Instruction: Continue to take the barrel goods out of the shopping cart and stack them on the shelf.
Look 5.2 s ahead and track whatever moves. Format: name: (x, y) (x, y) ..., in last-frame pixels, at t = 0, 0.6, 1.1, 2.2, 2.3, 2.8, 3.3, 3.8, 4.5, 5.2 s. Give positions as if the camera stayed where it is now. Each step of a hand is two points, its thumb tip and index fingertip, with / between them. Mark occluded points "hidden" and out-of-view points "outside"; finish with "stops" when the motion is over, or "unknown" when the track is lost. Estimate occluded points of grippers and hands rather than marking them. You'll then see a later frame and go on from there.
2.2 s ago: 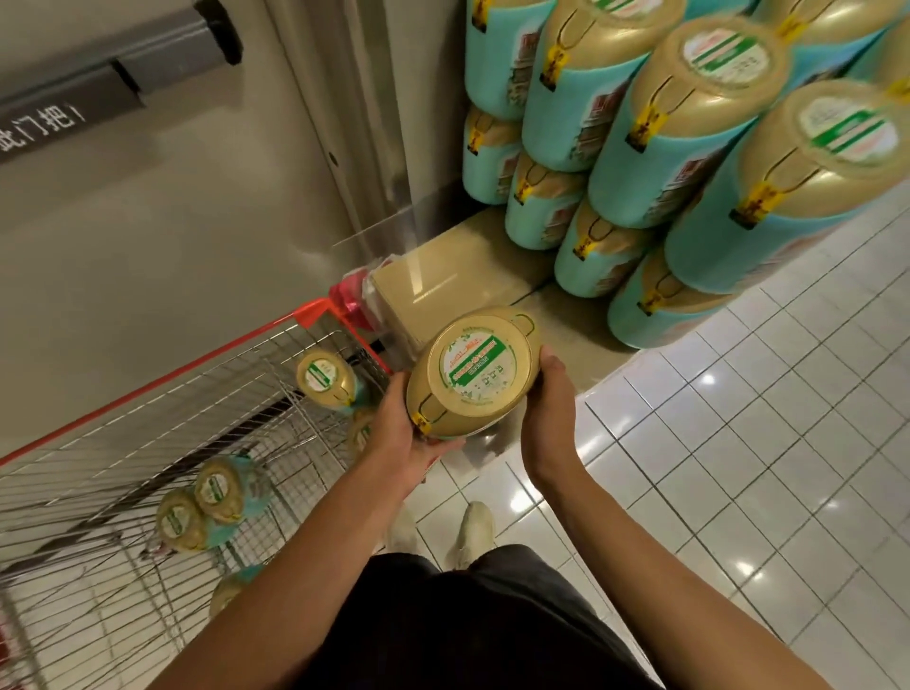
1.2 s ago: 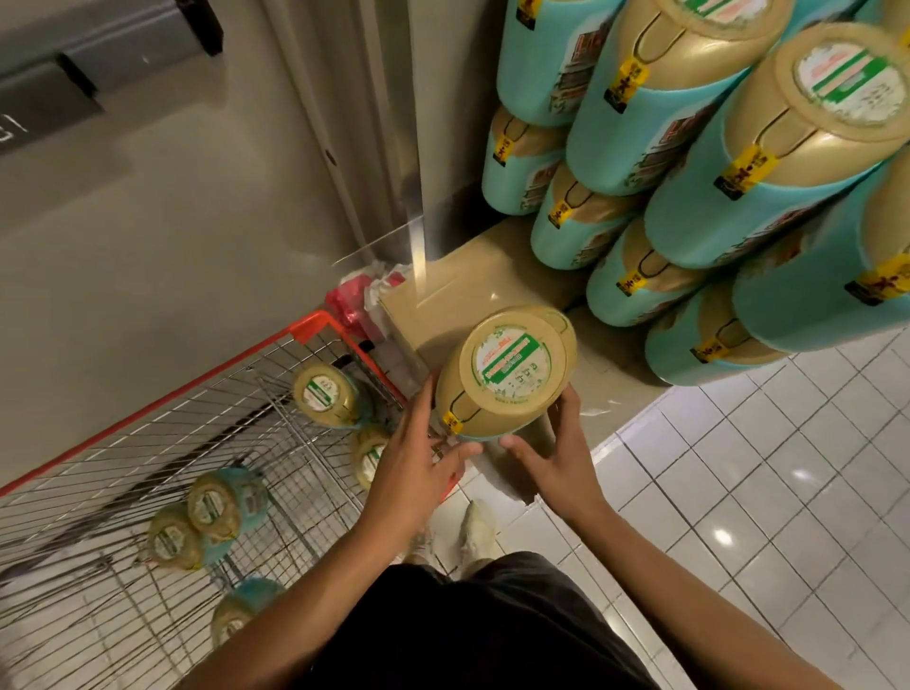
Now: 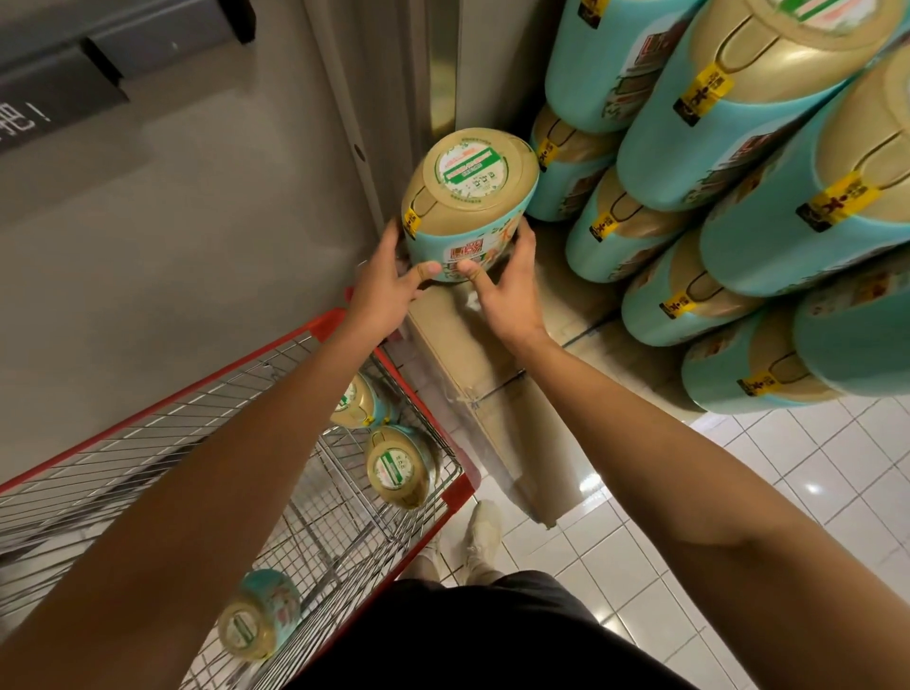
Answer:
teal barrel with gold lid: (233, 491) (233, 491) (233, 491) (233, 491) (233, 491) (233, 491) (233, 491) (234, 490) (251, 495) (192, 541)
left hand: (442, 265)/(413, 210) (429, 274)/(406, 253) (383, 417)/(397, 409) outside outside outside (195, 602)/(210, 598) (240, 530)/(253, 521) (226, 527)/(250, 516) (91, 607)/(154, 583)
right hand: (457, 261)/(510, 218) (468, 266)/(513, 233) (543, 387)/(535, 365) (239, 637)/(230, 642) (202, 651)/(188, 661) (134, 631)/(112, 654) (198, 517)/(204, 525) (220, 472)/(230, 477) (219, 476)/(231, 489) (123, 552)/(139, 546)

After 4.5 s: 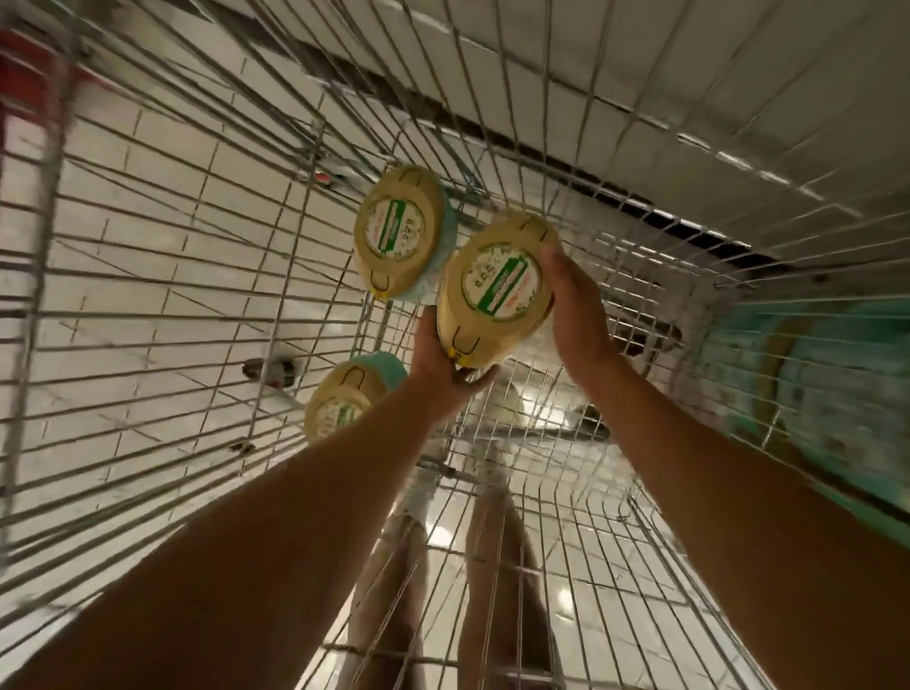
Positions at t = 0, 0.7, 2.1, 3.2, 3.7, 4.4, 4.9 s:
teal barrel with gold lid: (496, 290) outside hidden hidden hidden hidden hidden
left hand: (446, 303)/(472, 317) (414, 672)/(552, 605) unknown

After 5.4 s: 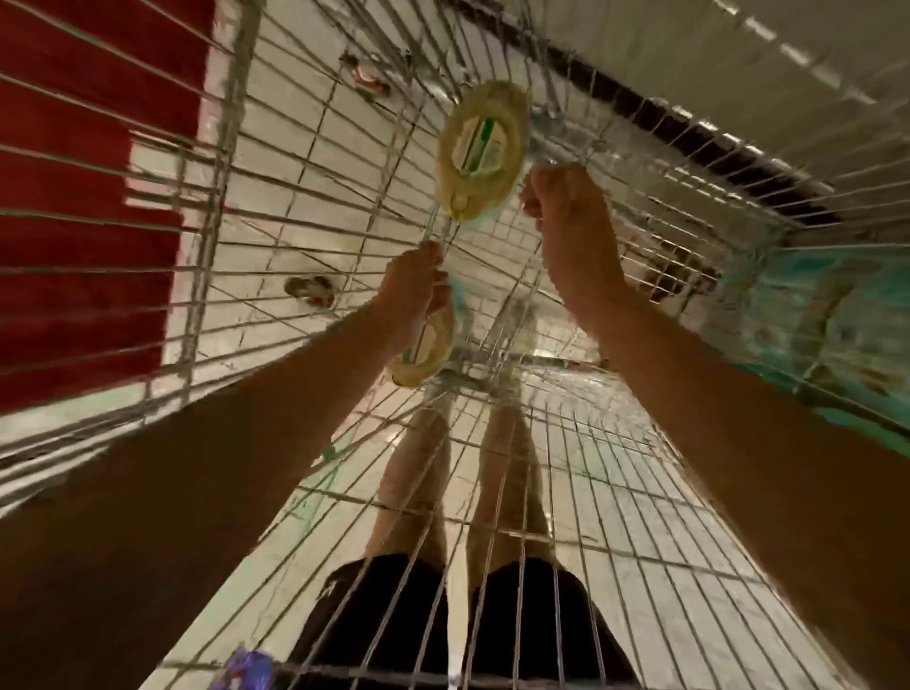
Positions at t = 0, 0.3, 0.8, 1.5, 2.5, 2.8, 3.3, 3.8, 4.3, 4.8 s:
teal barrel with gold lid: (483, 151) (482, 149) (482, 150) (527, 214) hidden hidden hidden hidden hidden hidden
left hand: (434, 249)/(445, 265) (438, 218)/(451, 230) (459, 196)/(469, 196) (454, 231)/(501, 242) unknown
right hand: (535, 178)/(522, 194) (519, 154)/(520, 166) (512, 134)/(507, 130) (616, 191)/(583, 199) unknown

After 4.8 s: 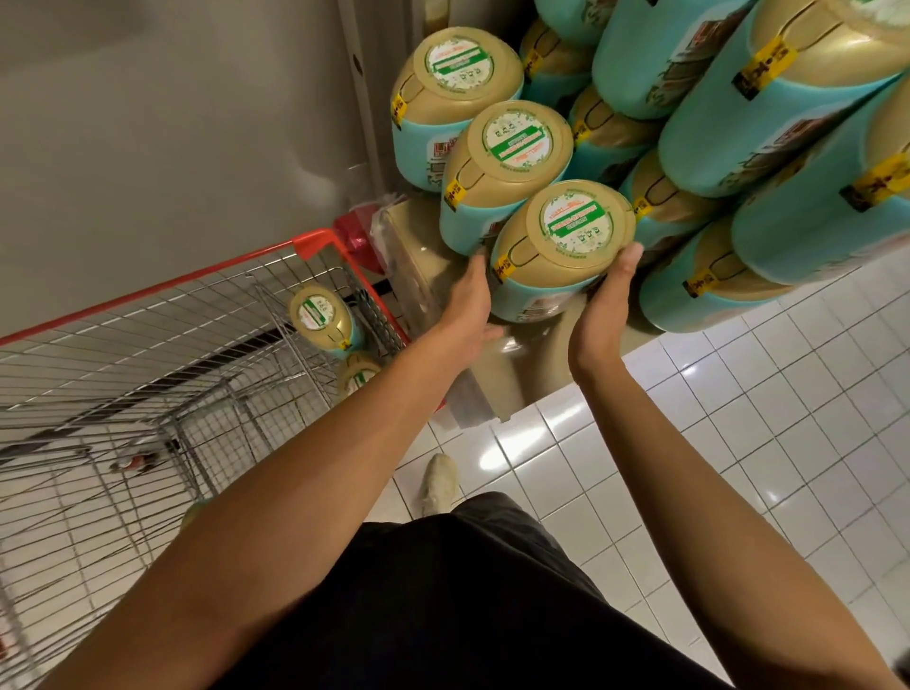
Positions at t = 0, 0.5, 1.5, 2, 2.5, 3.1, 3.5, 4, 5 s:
teal barrel with gold lid: (206, 523) (206, 523) (206, 523) (206, 523) (204, 528) (214, 532) (220, 515) (165, 497) (248, 438)
left hand: (480, 249)/(476, 264) (353, 337)/(376, 340) (44, 599)/(65, 595) (144, 565)/(161, 564) (180, 555)/(202, 543) (200, 553)/(225, 539) (197, 528)/(229, 512) (145, 515)/(187, 498) (205, 417)/(256, 426)
right hand: (627, 247)/(598, 234) (424, 364)/(424, 363) (81, 524)/(93, 539) (174, 513)/(184, 518) (209, 518)/(209, 512) (207, 526)/(204, 506) (202, 504)/(207, 493) (139, 472)/(155, 476) (258, 412)/(259, 419)

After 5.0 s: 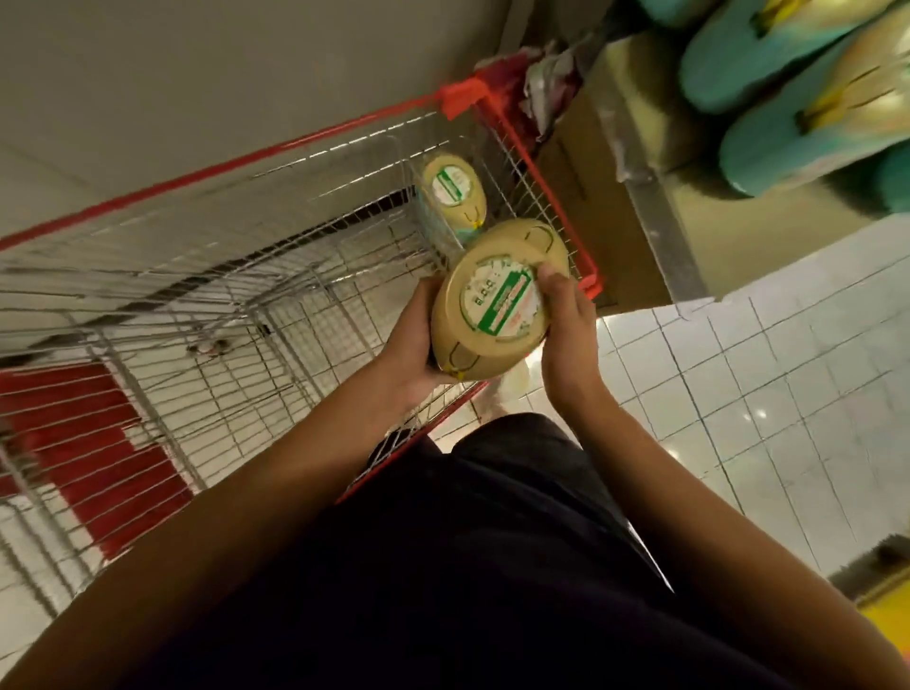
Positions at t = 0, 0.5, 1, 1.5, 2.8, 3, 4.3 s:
teal barrel with gold lid: (496, 300) (753, 259) (860, 221) (898, 204) (869, 212) stops
left hand: (444, 277)/(489, 291) (692, 212)/(703, 229) (820, 177)/(782, 202) (825, 180)/(830, 187) (599, 262)/(596, 257) (534, 262)/(533, 265) (452, 215)/(473, 215)
right hand: (544, 267)/(515, 280) (871, 221)/(782, 236) outside/(909, 184) outside (719, 285)/(699, 288) (629, 285)/(617, 284) (425, 174)/(444, 157)

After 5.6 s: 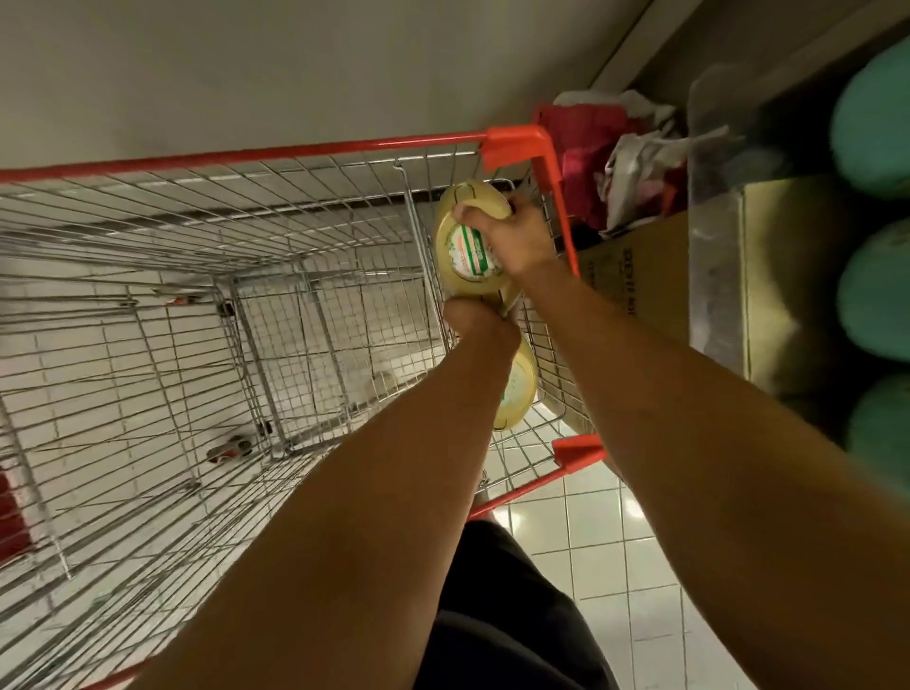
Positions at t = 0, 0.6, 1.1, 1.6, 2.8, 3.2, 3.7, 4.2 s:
teal barrel with gold lid: (475, 245) (469, 261) (459, 378) (546, 442) hidden hidden hidden hidden
right hand: (456, 211)/(480, 209) (456, 197)/(504, 186) (514, 353)/(511, 340) (671, 440)/(637, 408) unknown

